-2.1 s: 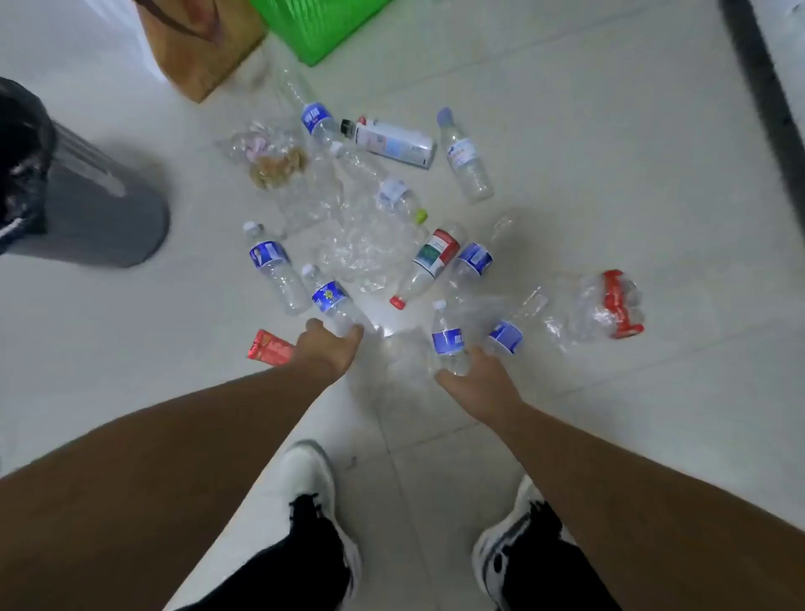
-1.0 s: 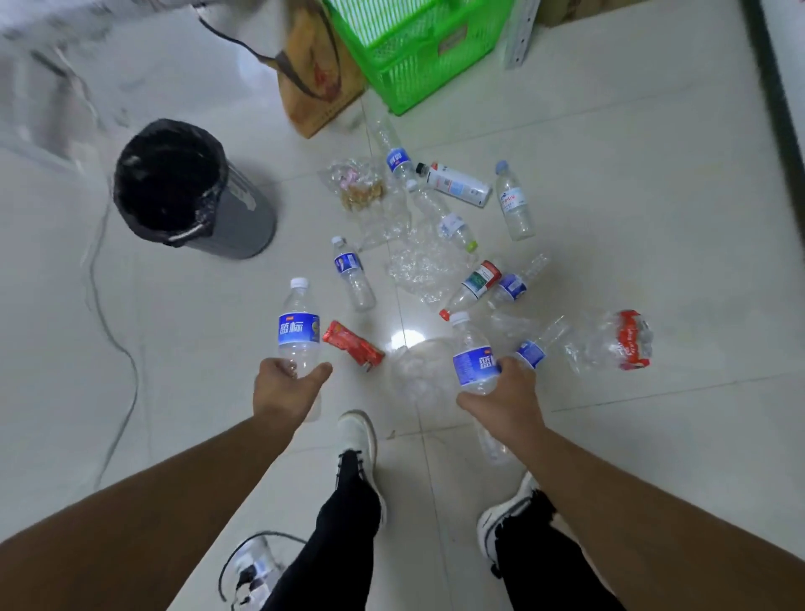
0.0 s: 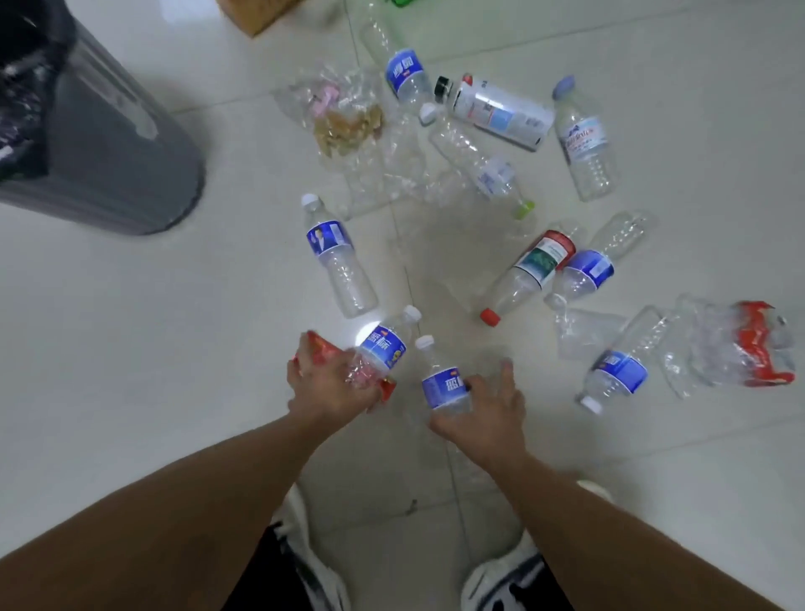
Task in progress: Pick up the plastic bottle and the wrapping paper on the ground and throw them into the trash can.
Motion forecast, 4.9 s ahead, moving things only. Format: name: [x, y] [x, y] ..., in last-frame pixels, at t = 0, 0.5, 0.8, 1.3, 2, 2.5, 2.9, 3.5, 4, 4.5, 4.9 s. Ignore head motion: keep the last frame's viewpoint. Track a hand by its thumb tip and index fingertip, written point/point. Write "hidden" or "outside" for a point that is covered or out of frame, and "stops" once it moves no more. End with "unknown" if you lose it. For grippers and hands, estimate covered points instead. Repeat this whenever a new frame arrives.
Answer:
clear water bottle with blue label: [376, 355] [339, 380] [252, 370] [150, 269] [374, 120] [420, 192] [393, 166] [245, 58] outside outside outside
clear water bottle with blue label: [447, 394] [478, 404] [531, 390] [502, 294] [563, 211] [450, 235] [491, 220] [690, 65] outside outside outside
clear plastic bag: [484, 384] [463, 457] [470, 441] [441, 387] [510, 320] [438, 301] [467, 315] [543, 306] outside outside outside
crumpled clear plastic wrapper: [385, 170] [385, 170] [385, 170] hidden hidden [395, 150] [367, 229] [48, 123] outside outside outside
left hand: [392, 389]/[363, 359] [338, 422]/[318, 397] [242, 448]/[206, 407] [123, 367]/[72, 306] [384, 135]/[354, 122] [420, 201]/[405, 189] [398, 181]/[379, 169] [234, 68]/[135, 16] unknown
right hand: [428, 421]/[457, 383] [463, 437]/[494, 417] [502, 443]/[554, 406] [448, 371]/[527, 316] [523, 251]/[592, 227] [425, 251]/[454, 249] [460, 249]/[494, 247] [605, 186]/[698, 153] outside outside outside

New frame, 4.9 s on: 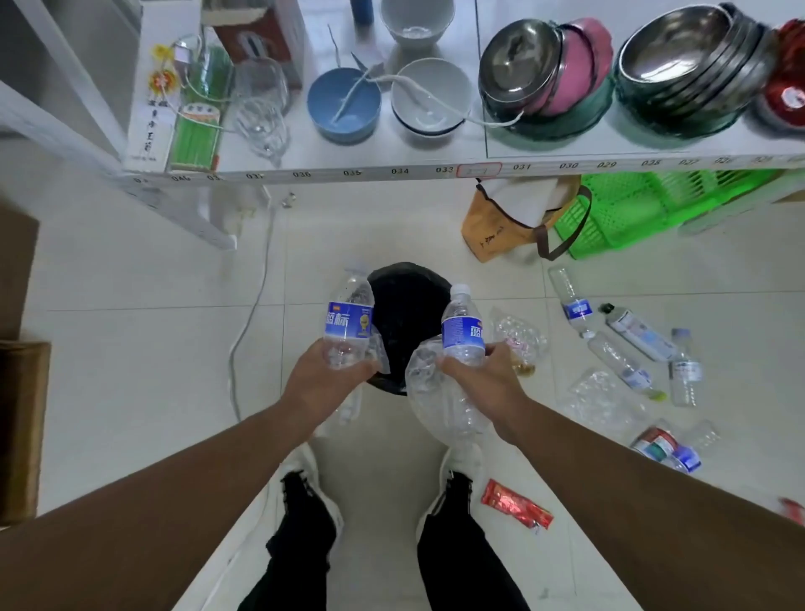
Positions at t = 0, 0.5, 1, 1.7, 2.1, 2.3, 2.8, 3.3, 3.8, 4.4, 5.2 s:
clear water bottle with blue label: [347, 330] [331, 330] [392, 332] [422, 313] stops
clear water bottle with blue label: [463, 348] [382, 326] hidden hidden hidden hidden hidden hidden hidden hidden hidden
clear plastic bag: [434, 393] [420, 346] [408, 340] stops
crumpled clear plastic wrapper: [365, 372] [344, 351] [379, 321] hidden hidden hidden hidden hidden hidden hidden hidden
clear water bottle with blue label: [521, 415] [521, 415] [521, 415] [521, 415] [521, 415] [521, 415] [521, 415] [521, 415] [511, 415] [562, 465] [601, 424]
red snack wrapper: [517, 505] [517, 505] [517, 505] [517, 505] [517, 505] [517, 505] [517, 505] [517, 505] [516, 504] [647, 586] outside
left hand: [377, 362]/[358, 351] [345, 358]/[330, 348] [404, 332]/[375, 327] [442, 390]/[430, 356] [481, 410]/[471, 367] [483, 435]/[475, 398] [556, 508]/[513, 463] [600, 473]/[542, 431] [537, 413]/[501, 408] [593, 476]/[572, 448] [625, 444]/[610, 414]
right hand: [438, 357]/[474, 350] [410, 346]/[426, 339] [470, 432]/[472, 439] [554, 507]/[574, 496] [543, 548]/[573, 541] [540, 559]/[569, 549] outside [586, 569]/[594, 578] [534, 493]/[526, 519] [636, 570]/[642, 579] [762, 575]/[780, 591]

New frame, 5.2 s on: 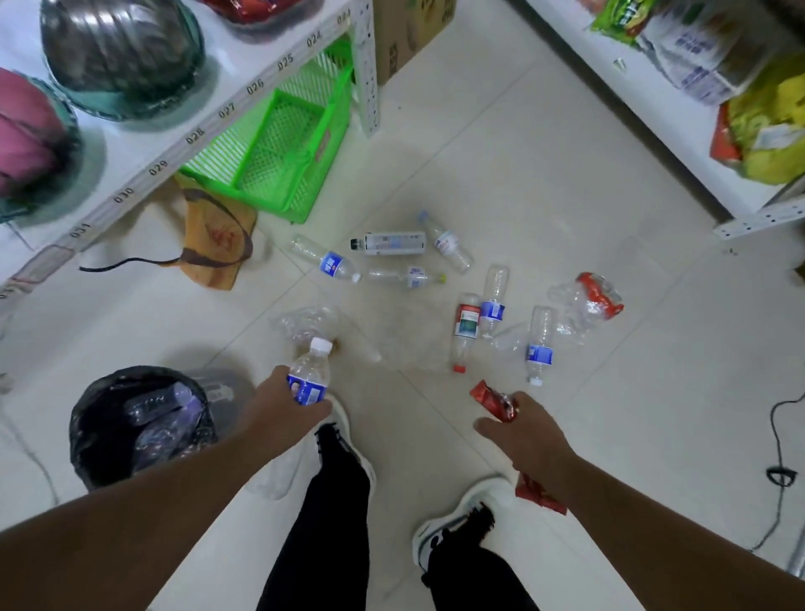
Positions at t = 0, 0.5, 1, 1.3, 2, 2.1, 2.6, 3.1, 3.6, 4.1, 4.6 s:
clear water bottle with blue label: [299, 406] [301, 361] [335, 342] [329, 344] [312, 377] [306, 387] [294, 401] [284, 386] [329, 340] [279, 369] [207, 483]
red snack wrapper: [513, 435] [440, 358] [414, 338] [415, 350] [477, 347] [481, 349] [461, 343] [393, 370] [403, 332] [427, 351] [405, 394]
crinkled clear plastic sheet: [413, 334] [413, 334] [415, 330] [416, 363] [446, 346] [450, 348] [432, 339] [366, 364] [393, 339] [400, 345] [364, 393]
clear snack bag with pink and brown patches: [309, 326] [309, 326] [309, 326] [309, 326] [309, 326] [309, 326] [309, 326] [309, 326] [302, 322] [268, 350] [198, 465]
left hand: [330, 405]/[304, 390] [326, 361]/[313, 332] [353, 346]/[334, 331] [348, 341]/[330, 335] [339, 367]/[311, 359] [334, 379]/[308, 372] [325, 393]/[297, 386] [303, 383]/[278, 367] [343, 346]/[323, 327] [308, 362]/[278, 364] [237, 467]/[209, 472]
right hand: [476, 422]/[497, 420] [402, 356]/[434, 349] [392, 356]/[417, 314] [413, 355]/[419, 349] [455, 330]/[461, 335] [458, 328]/[465, 336] [425, 333]/[441, 335] [363, 351]/[370, 355] [383, 322]/[392, 324] [390, 337]/[402, 340] [363, 384]/[368, 385]

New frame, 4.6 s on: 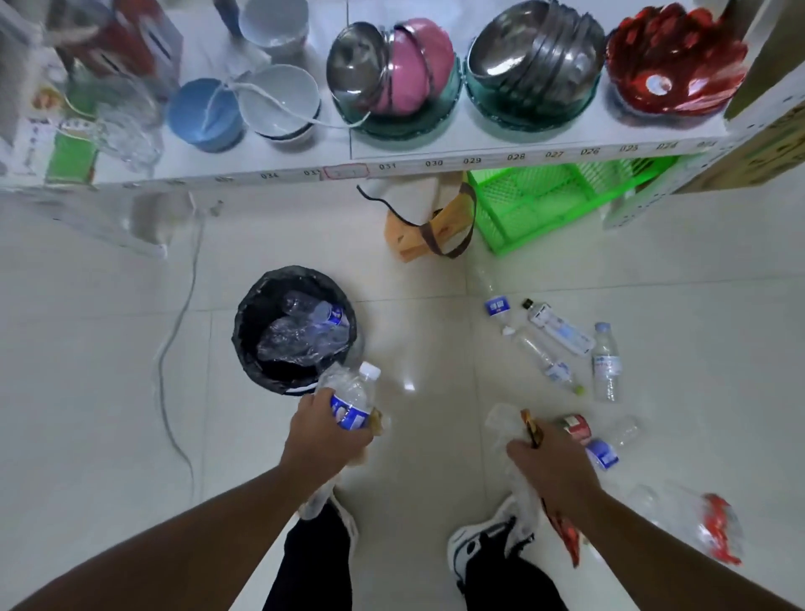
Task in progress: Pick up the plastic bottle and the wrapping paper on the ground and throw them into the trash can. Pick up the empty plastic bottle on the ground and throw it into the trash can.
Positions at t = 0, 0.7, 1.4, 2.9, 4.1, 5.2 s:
clear water bottle with blue label: [346, 418] [233, 368] hidden hidden hidden hidden
red snack wrapper: [552, 494] [362, 401] [374, 363] [303, 343] stops
crinkled clear plastic sheet: [513, 460] [333, 372] [344, 341] [278, 334] stops
clear snack bag with pink and brown patches: [352, 401] [249, 368] [249, 323] hidden hidden hidden
clear bottle with red label and red cap: [574, 430] [574, 430] [574, 430] [574, 430] [574, 430] [610, 486]
clear water bottle with blue label: [629, 518] [629, 518] [629, 518] [629, 518] [629, 518] [711, 605]
left hand: [379, 429]/[349, 410] [257, 370]/[240, 357] [255, 337]/[245, 337] [336, 422]/[333, 402] [625, 530]/[597, 473] [605, 506]/[592, 466]
right hand: [514, 450]/[520, 456] [313, 355]/[322, 363] [318, 322]/[337, 330] [495, 518]/[530, 504] outside [692, 595]/[711, 606]

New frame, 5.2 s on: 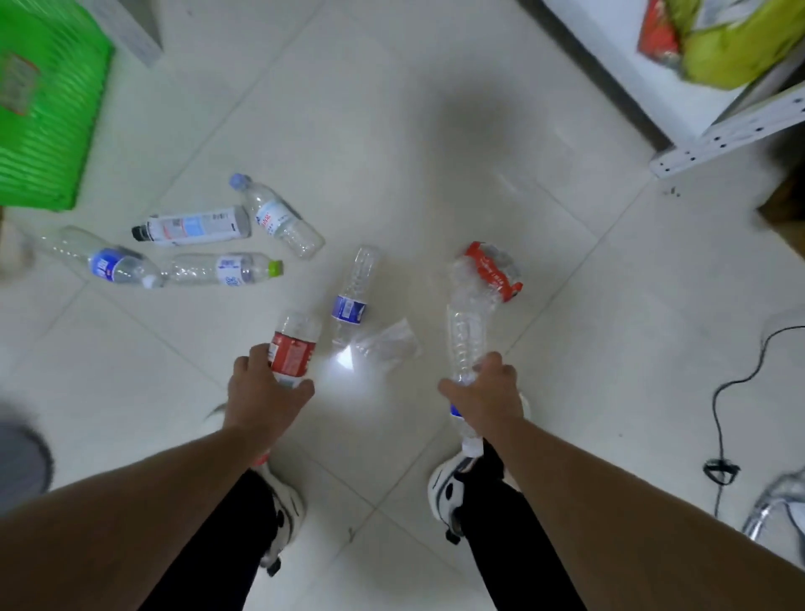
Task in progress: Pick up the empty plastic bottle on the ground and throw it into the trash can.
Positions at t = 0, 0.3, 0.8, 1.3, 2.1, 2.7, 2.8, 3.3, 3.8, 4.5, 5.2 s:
clear bottle with red label and red cap: [287, 368] [319, 400] [382, 385] [418, 349] [343, 434] outside outside outside outside outside outside
clear water bottle with blue label: [467, 375] [510, 413] [553, 364] [482, 291] [570, 327] [265, 552] outside outside outside outside outside
clear plastic wrap with red print: [488, 275] [488, 275] [488, 275] [481, 258] [545, 276] [271, 405] [179, 463] outside outside outside outside
small clear plastic wrapper: [386, 346] [386, 346] [387, 335] [389, 324] [299, 397] [37, 571] hidden hidden hidden hidden hidden
left hand: [311, 386]/[277, 357] [342, 433]/[302, 390] [406, 413]/[365, 381] [428, 368]/[405, 341] [373, 474]/[313, 439] outside outside outside outside outside outside
right hand: [442, 386]/[474, 372] [477, 425]/[513, 397] [508, 366]/[551, 354] [460, 304]/[480, 254] [533, 355]/[548, 274] [233, 578]/[256, 456] outside/[142, 509] outside outside outside outside

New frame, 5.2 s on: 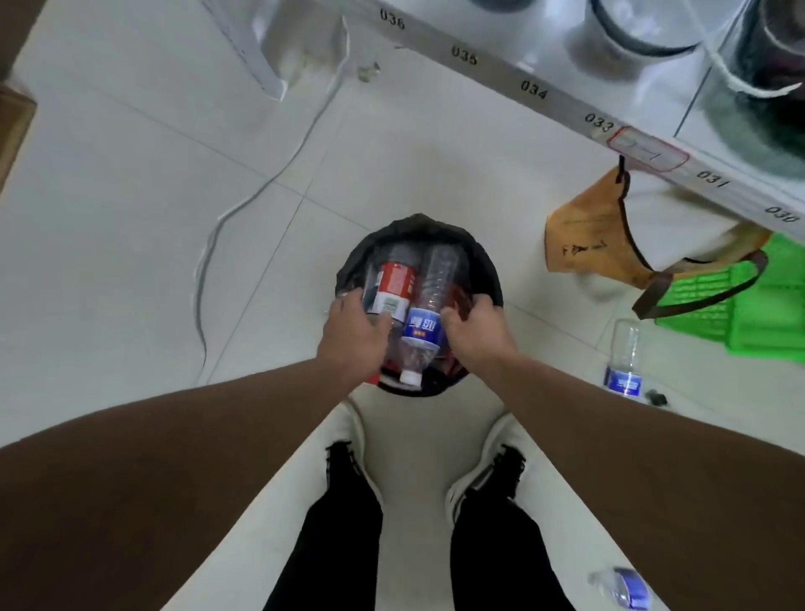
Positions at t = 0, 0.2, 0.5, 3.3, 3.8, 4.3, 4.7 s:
clear water bottle with blue label: [625, 365] [625, 365] [625, 365] [626, 361] [729, 528] outside outside
clear water bottle with blue label: [628, 588] [628, 588] [628, 588] outside outside outside outside
left hand: [385, 307]/[367, 294] [387, 302]/[368, 285] [424, 300]/[405, 264] [658, 435]/[649, 399] outside outside outside
right hand: [449, 302]/[471, 298] [468, 313]/[480, 300] [518, 339]/[542, 311] outside outside outside outside

